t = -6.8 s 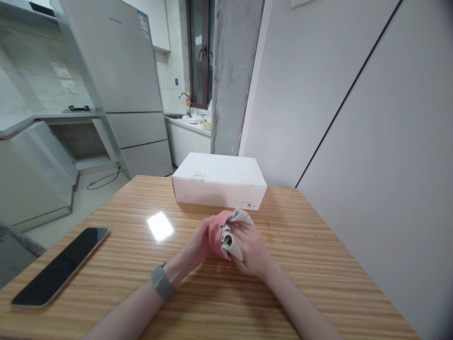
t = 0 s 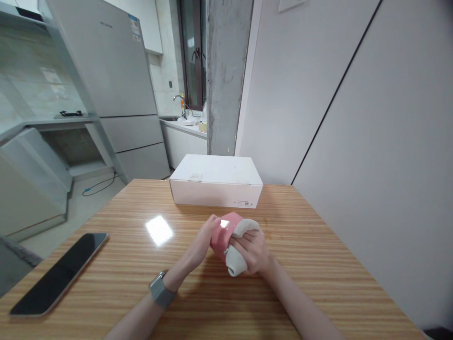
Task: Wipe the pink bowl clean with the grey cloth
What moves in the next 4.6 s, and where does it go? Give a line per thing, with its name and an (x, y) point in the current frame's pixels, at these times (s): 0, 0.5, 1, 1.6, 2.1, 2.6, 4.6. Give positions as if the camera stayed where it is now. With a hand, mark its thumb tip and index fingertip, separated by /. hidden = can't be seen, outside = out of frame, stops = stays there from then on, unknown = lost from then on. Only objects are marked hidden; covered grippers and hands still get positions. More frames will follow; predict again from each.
pink bowl: (224, 234) (228, 232) (228, 232) (228, 232) (221, 243) (232, 225) (230, 221)
grey cloth: (239, 248) (245, 240) (234, 254) (245, 240) (235, 263) (249, 237) (255, 219)
right hand: (233, 262)/(223, 242) (238, 255)/(228, 238) (229, 267)/(219, 246) (237, 252)/(228, 240) (229, 266)/(221, 256) (241, 248)/(233, 236) (259, 215)/(249, 209)

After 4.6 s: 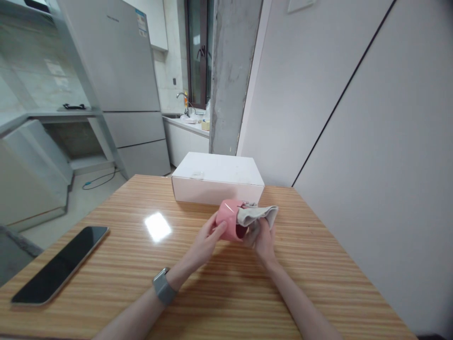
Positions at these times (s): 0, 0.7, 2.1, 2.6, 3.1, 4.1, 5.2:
pink bowl: (231, 220) (225, 234) (225, 222) (228, 237) (226, 223) (224, 225) (217, 217)
grey cloth: (256, 219) (248, 230) (240, 220) (238, 221) (242, 221) (236, 219) (229, 222)
left hand: (227, 221)/(228, 210) (214, 212)/(228, 223) (220, 217)/(226, 211) (219, 217)/(225, 221) (220, 215)/(224, 217) (217, 214)/(224, 209) (210, 210)/(218, 204)
right hand: (260, 215)/(250, 209) (241, 219)/(232, 218) (244, 219)/(239, 212) (241, 216)/(235, 217) (245, 219)/(240, 213) (242, 220)/(237, 214) (239, 230)/(230, 217)

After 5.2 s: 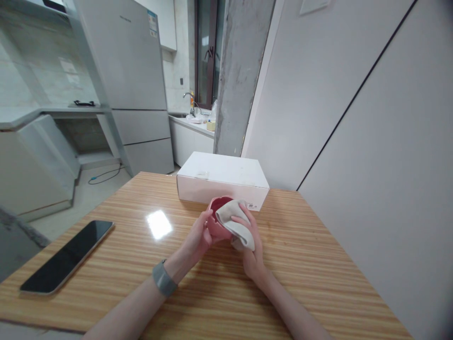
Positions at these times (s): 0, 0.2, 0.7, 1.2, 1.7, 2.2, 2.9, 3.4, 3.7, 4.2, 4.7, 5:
pink bowl: (221, 217) (219, 212) (232, 223) (227, 219) (251, 229) (295, 228) stops
grey cloth: (236, 224) (243, 231) (241, 257) (287, 269) (329, 303) (340, 304) (344, 302) stops
left hand: (214, 210)/(223, 204) (210, 208)/(212, 197) (236, 246)/(223, 203) (232, 234)/(219, 205) (258, 243)/(243, 214) (311, 249)/(292, 216) (304, 244)/(299, 217) (289, 247)/(287, 231) (232, 272)/(229, 282) (217, 279)/(212, 297) stops
right hand: (243, 232)/(235, 218) (251, 216)/(240, 211) (249, 214)/(233, 212) (286, 234)/(266, 242) (331, 266)/(325, 255) (334, 275)/(321, 267) (339, 273)/(326, 265) (338, 280)/(328, 270) (260, 287)/(260, 301) (245, 288)/(245, 304) stops

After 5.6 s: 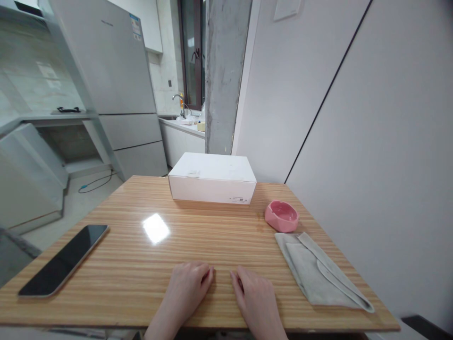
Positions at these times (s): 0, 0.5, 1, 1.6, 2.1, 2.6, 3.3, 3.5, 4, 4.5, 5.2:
pink bowl: (282, 216) (282, 216) (282, 216) (284, 217) (229, 211) (175, 205) stops
grey cloth: (319, 272) (319, 272) (319, 272) (319, 272) (319, 272) (319, 272) (317, 270) (265, 267) (138, 290) (122, 279) (122, 279)
left hand: (210, 266)/(207, 282) (210, 267)/(207, 282) (210, 267)/(210, 278) (294, 232)/(279, 201) (235, 224)/(222, 194) (182, 210)/(168, 196) (198, 221)/(186, 204) (224, 260)/(220, 239) (130, 269)/(135, 256) (168, 260)/(171, 253) (206, 266)/(205, 277)
right hand: (234, 271)/(236, 286) (234, 271)/(236, 286) (235, 271)/(237, 286) (242, 273)/(237, 281) (240, 270)/(237, 283) (238, 272)/(237, 285) (300, 278)/(298, 274) (253, 283)/(250, 277) (248, 289)/(244, 287) (245, 267)/(248, 277) (232, 268)/(233, 281)

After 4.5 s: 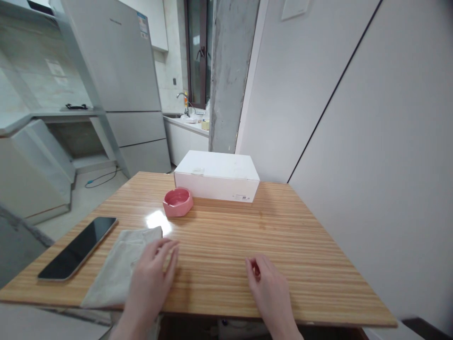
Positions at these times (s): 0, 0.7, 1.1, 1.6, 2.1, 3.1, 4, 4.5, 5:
pink bowl: (178, 202) (178, 202) (178, 202) (178, 202) (178, 202) (178, 202) (188, 201) (224, 210) (221, 211)
left hand: (175, 251)/(178, 245) (211, 259)/(209, 270) (211, 260)/(209, 269) (211, 260)/(209, 270) (210, 259)/(209, 269) (210, 260)/(209, 270) (192, 206)/(181, 194) (229, 219)/(220, 199) (220, 235)/(210, 203)
right hand: (248, 261)/(250, 271) (236, 262)/(236, 274) (235, 261)/(236, 275) (236, 261)/(236, 274) (236, 261)/(236, 274) (236, 262)/(236, 275) (237, 260)/(237, 274) (239, 262)/(238, 275) (239, 263)/(238, 276)

